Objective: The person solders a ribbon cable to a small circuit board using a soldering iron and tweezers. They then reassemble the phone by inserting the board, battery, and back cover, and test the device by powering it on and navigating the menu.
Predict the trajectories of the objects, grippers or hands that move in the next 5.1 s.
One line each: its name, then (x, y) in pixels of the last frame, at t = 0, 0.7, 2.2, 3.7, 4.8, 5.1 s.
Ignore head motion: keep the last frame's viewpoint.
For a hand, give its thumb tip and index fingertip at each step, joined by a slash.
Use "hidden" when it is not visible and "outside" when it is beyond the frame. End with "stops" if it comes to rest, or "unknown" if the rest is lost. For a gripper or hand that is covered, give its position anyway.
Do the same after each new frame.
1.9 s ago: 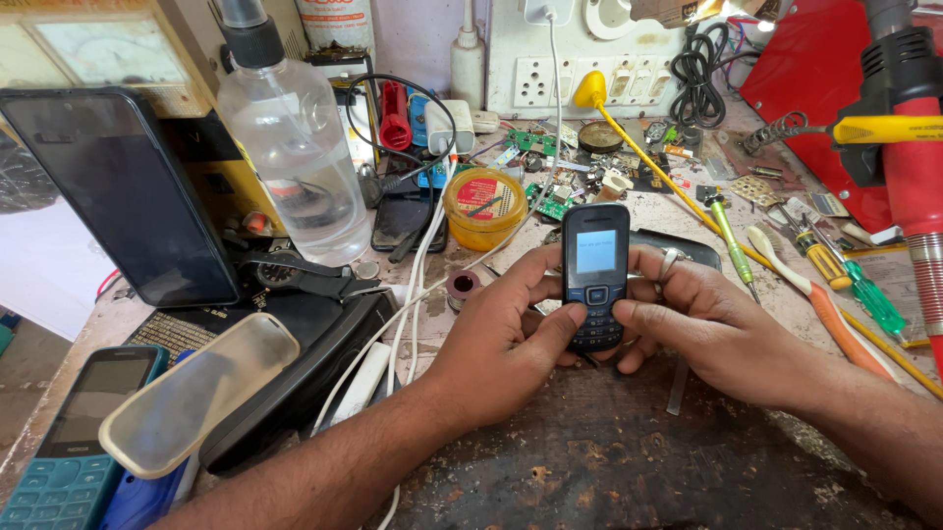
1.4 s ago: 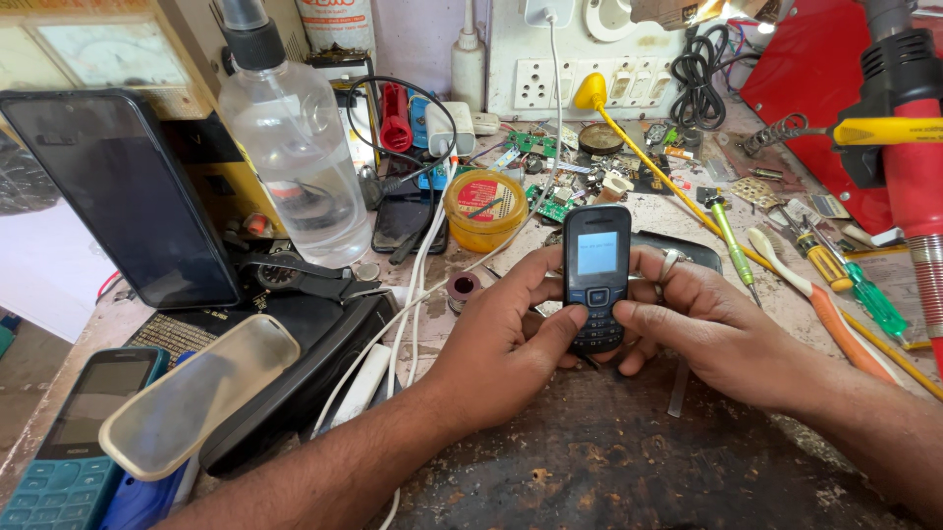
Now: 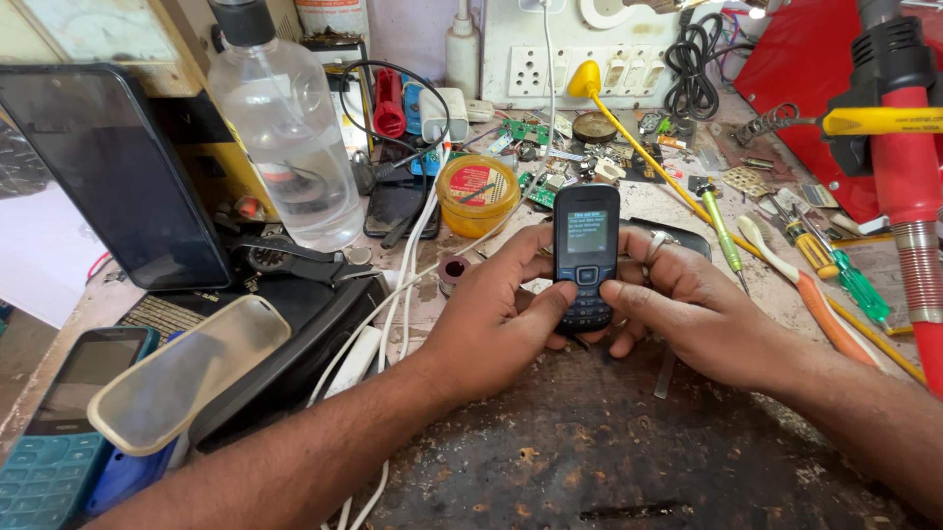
black keypad phone: (586, 258) (584, 263) (596, 248) (596, 242) (596, 235) (605, 226)
left hand: (568, 293)/(572, 236) (561, 283)/(577, 246) (550, 271)/(554, 216) (218, 199)/outside (422, 223)/(347, 106) (582, 255)/(588, 197)
right hand: (606, 289)/(576, 263) (608, 284)/(574, 264) (612, 276)/(586, 254) (610, 268)/(587, 245) (616, 259)/(591, 233) (620, 253)/(592, 222)

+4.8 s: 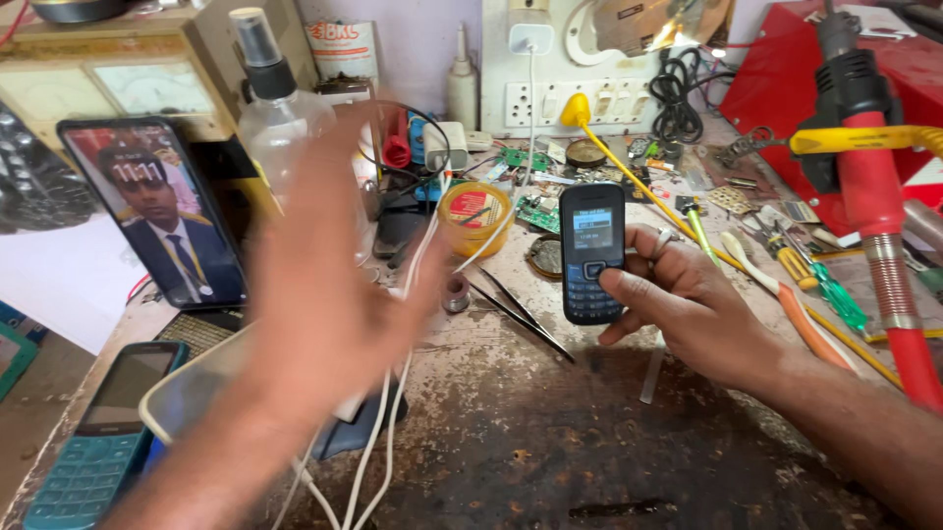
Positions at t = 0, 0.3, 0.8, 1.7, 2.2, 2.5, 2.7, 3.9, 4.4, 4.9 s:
left hand: (424, 245)/(356, 143) (578, 272)/(583, 217) (575, 294)/(588, 229) (577, 305)/(587, 219) stops
right hand: (612, 275)/(588, 251) (614, 270)/(588, 241) (611, 293)/(585, 254) (609, 304)/(585, 256) (606, 311)/(585, 258) (610, 308)/(585, 255) (610, 307)/(587, 256) (612, 294)/(587, 261) (611, 295)/(589, 267) (608, 308)/(584, 262)

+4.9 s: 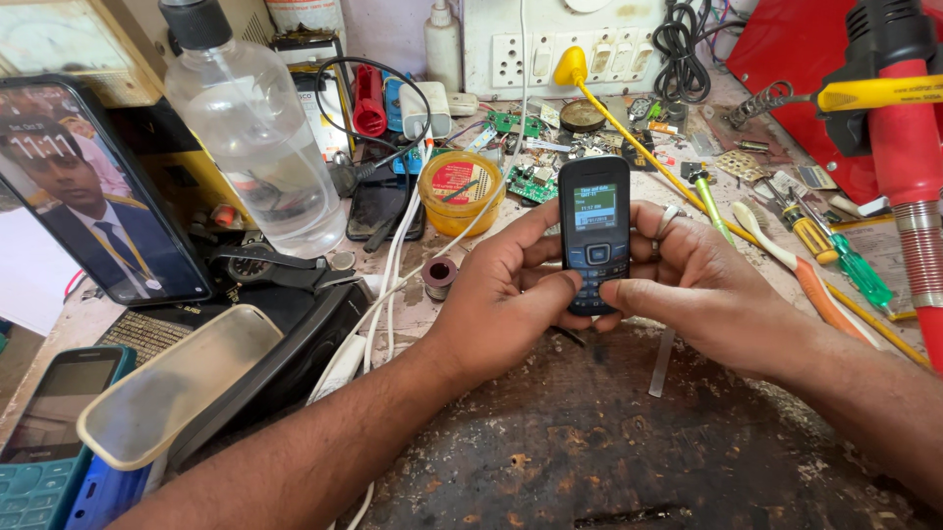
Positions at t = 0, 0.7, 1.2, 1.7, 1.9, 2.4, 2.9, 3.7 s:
right hand: (607, 285)/(581, 237) (621, 270)/(585, 235) (609, 300)/(582, 233) stops

